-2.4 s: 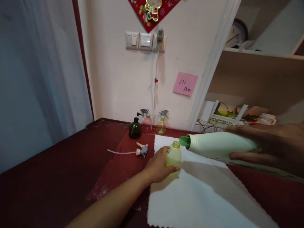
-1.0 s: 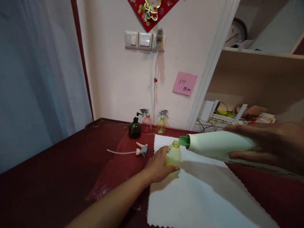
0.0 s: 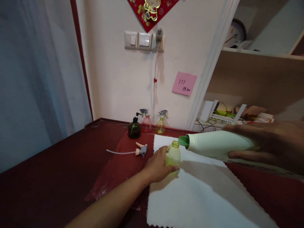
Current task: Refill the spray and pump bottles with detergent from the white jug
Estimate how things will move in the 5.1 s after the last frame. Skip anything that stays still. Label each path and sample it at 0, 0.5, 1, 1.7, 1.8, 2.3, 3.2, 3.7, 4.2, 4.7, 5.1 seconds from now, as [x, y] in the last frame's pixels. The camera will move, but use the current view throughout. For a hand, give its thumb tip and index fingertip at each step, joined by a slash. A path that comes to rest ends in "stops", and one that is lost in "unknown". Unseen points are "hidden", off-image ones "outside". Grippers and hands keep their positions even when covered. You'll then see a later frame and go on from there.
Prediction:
white detergent jug: [232, 148] [232, 148] [231, 148] [230, 149] [222, 143] [197, 139] stops
round yellow spray bottle: [173, 158] [173, 158] [173, 157] [172, 158] [172, 157] [171, 156] [171, 155] [170, 156] [169, 156] [171, 156] [166, 161]
gray and pink spray head with tube: [142, 150] [142, 150] [142, 150] [142, 150] [142, 150] [142, 150] [142, 150] [143, 147] [143, 147] [151, 115] [154, 98]
left hand: [178, 169]/[171, 151] [178, 169]/[171, 151] [178, 169]/[171, 150] [177, 166]/[169, 148] [177, 166]/[169, 148] [175, 164]/[168, 148] [175, 164]/[174, 146] [141, 153]/[145, 146] [138, 151]/[139, 153] [154, 121]/[152, 119] [162, 106]/[158, 103]
right hand: [231, 151]/[220, 131] [231, 151]/[220, 130] [231, 151]/[221, 131] [229, 129]/[231, 121] [226, 127]/[228, 121] [208, 130]/[211, 128] [168, 155]/[170, 144] [165, 159]/[170, 146] [165, 162]/[171, 145] [166, 163]/[172, 145] [162, 172]/[165, 151]

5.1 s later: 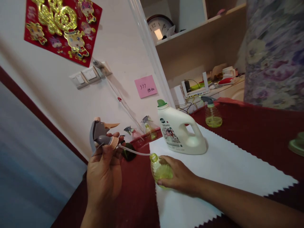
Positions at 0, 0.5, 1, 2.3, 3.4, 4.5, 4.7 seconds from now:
round yellow spray bottle: [161, 170] [161, 170] [163, 166] stops
gray and pink spray head with tube: [102, 136] [127, 138] [150, 144] [151, 143] stops
left hand: [110, 140]/[111, 136] [135, 142]/[133, 136] [156, 150]/[154, 147] [157, 150]/[155, 148] [157, 151]/[155, 145] [155, 149]/[154, 143] [155, 150]/[155, 144]
right hand: [160, 184]/[157, 160] [160, 183]/[157, 157] [161, 177]/[160, 155] stops

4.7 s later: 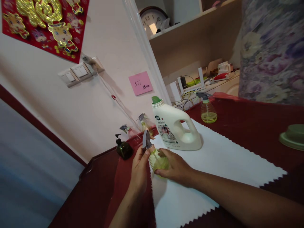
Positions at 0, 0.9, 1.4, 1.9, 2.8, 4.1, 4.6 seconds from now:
right hand: [156, 173]/[156, 153] [156, 172]/[156, 152] [156, 173]/[153, 152] [154, 145]/[153, 132] [150, 140]/[153, 144] [150, 147]/[142, 142] [149, 145]/[143, 141]

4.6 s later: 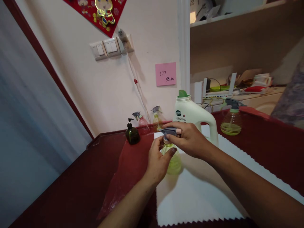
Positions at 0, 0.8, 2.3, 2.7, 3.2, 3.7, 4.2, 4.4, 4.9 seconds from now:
left hand: [175, 148]/[168, 137] [175, 147]/[169, 138] [173, 142]/[167, 139] [174, 141]/[168, 138] [174, 142]/[172, 137] stops

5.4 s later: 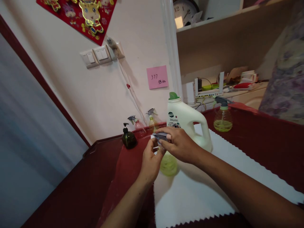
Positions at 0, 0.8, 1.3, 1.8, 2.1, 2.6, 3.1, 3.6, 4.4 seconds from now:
right hand: [162, 140]/[154, 133] [160, 140]/[153, 133] [162, 140]/[154, 134] [161, 141]/[154, 134] [159, 141]/[154, 126] [160, 139]/[154, 136] stops

